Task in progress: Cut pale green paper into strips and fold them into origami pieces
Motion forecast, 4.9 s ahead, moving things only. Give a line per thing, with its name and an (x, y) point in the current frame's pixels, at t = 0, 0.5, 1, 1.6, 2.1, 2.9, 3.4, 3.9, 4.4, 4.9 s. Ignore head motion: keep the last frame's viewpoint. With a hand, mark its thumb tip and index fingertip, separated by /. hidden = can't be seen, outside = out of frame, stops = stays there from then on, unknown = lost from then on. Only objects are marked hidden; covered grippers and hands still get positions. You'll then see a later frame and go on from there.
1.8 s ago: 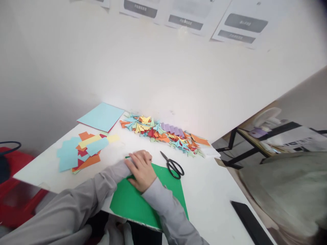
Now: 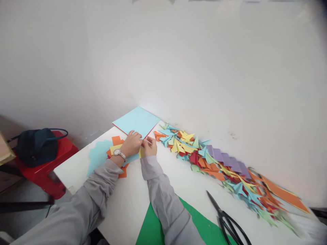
left hand: (139, 143)/(141, 144) (141, 143)/(141, 145) (141, 142)/(142, 144) (141, 141)/(141, 142) (140, 141)/(141, 142) (138, 136)/(137, 139) (136, 133)/(137, 137) (136, 133)/(137, 136) (136, 133)/(137, 135) (136, 132)/(137, 133)
right hand: (144, 139)/(147, 137) (145, 140)/(146, 137) (145, 140)/(145, 138) (145, 138)/(145, 138) (145, 139)/(143, 137) (146, 138)/(144, 136) (147, 139)/(147, 135) (141, 141)/(144, 136) (141, 137)/(145, 135) (138, 137)/(139, 137)

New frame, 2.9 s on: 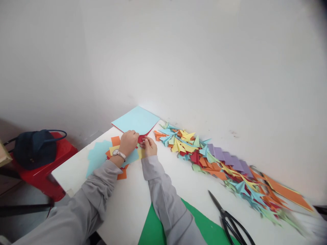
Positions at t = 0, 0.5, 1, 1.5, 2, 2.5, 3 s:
right hand: (145, 138)/(144, 137) (147, 140)/(147, 136) (141, 141)/(144, 136) (141, 138)/(145, 135) (138, 137)/(139, 138) (142, 135)/(145, 133) (141, 135)/(140, 136)

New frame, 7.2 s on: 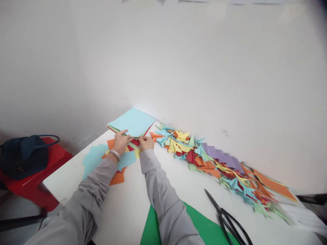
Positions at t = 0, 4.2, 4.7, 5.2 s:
pale green paper sheet: hidden (183, 231) (180, 238) outside
left hand: (131, 134)/(128, 129) (165, 177)/(163, 176) (171, 213)/(176, 197) (171, 219)/(169, 203)

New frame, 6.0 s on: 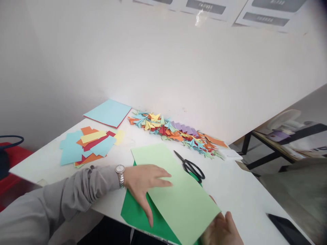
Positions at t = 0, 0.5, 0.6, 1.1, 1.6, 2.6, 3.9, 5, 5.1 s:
pale green paper sheet: (173, 187) (171, 184) (168, 175) (170, 181) (168, 162) (169, 147) (157, 158) stops
left hand: (150, 221)/(173, 185) (153, 191)/(165, 186) unknown
right hand: (223, 207)/(209, 197) (222, 204)/(207, 196) (223, 203)/(206, 194) (203, 205)/(204, 183) (209, 152)/(193, 148) unknown

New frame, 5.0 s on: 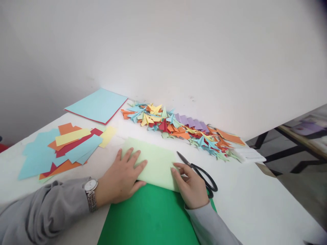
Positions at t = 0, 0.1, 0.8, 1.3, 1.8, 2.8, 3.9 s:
pale green paper sheet: (152, 164) (152, 166) (152, 176) stops
left hand: (145, 183)/(148, 162) (146, 185)/(148, 164) (151, 203)/(154, 180) (147, 201)/(156, 177) (147, 201)/(156, 180) unknown
right hand: (173, 168)/(173, 165) (172, 169)/(173, 167) (172, 174)/(172, 173) (171, 175)/(173, 172) (177, 172)/(177, 171) (175, 175)/(175, 172) (174, 177)/(175, 173)

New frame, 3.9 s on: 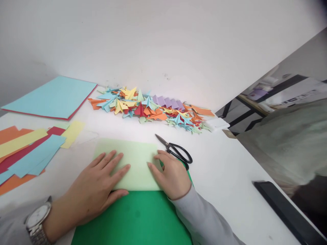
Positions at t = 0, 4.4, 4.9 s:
left hand: (123, 192)/(130, 168) (125, 191)/(122, 161) (125, 189)/(123, 161)

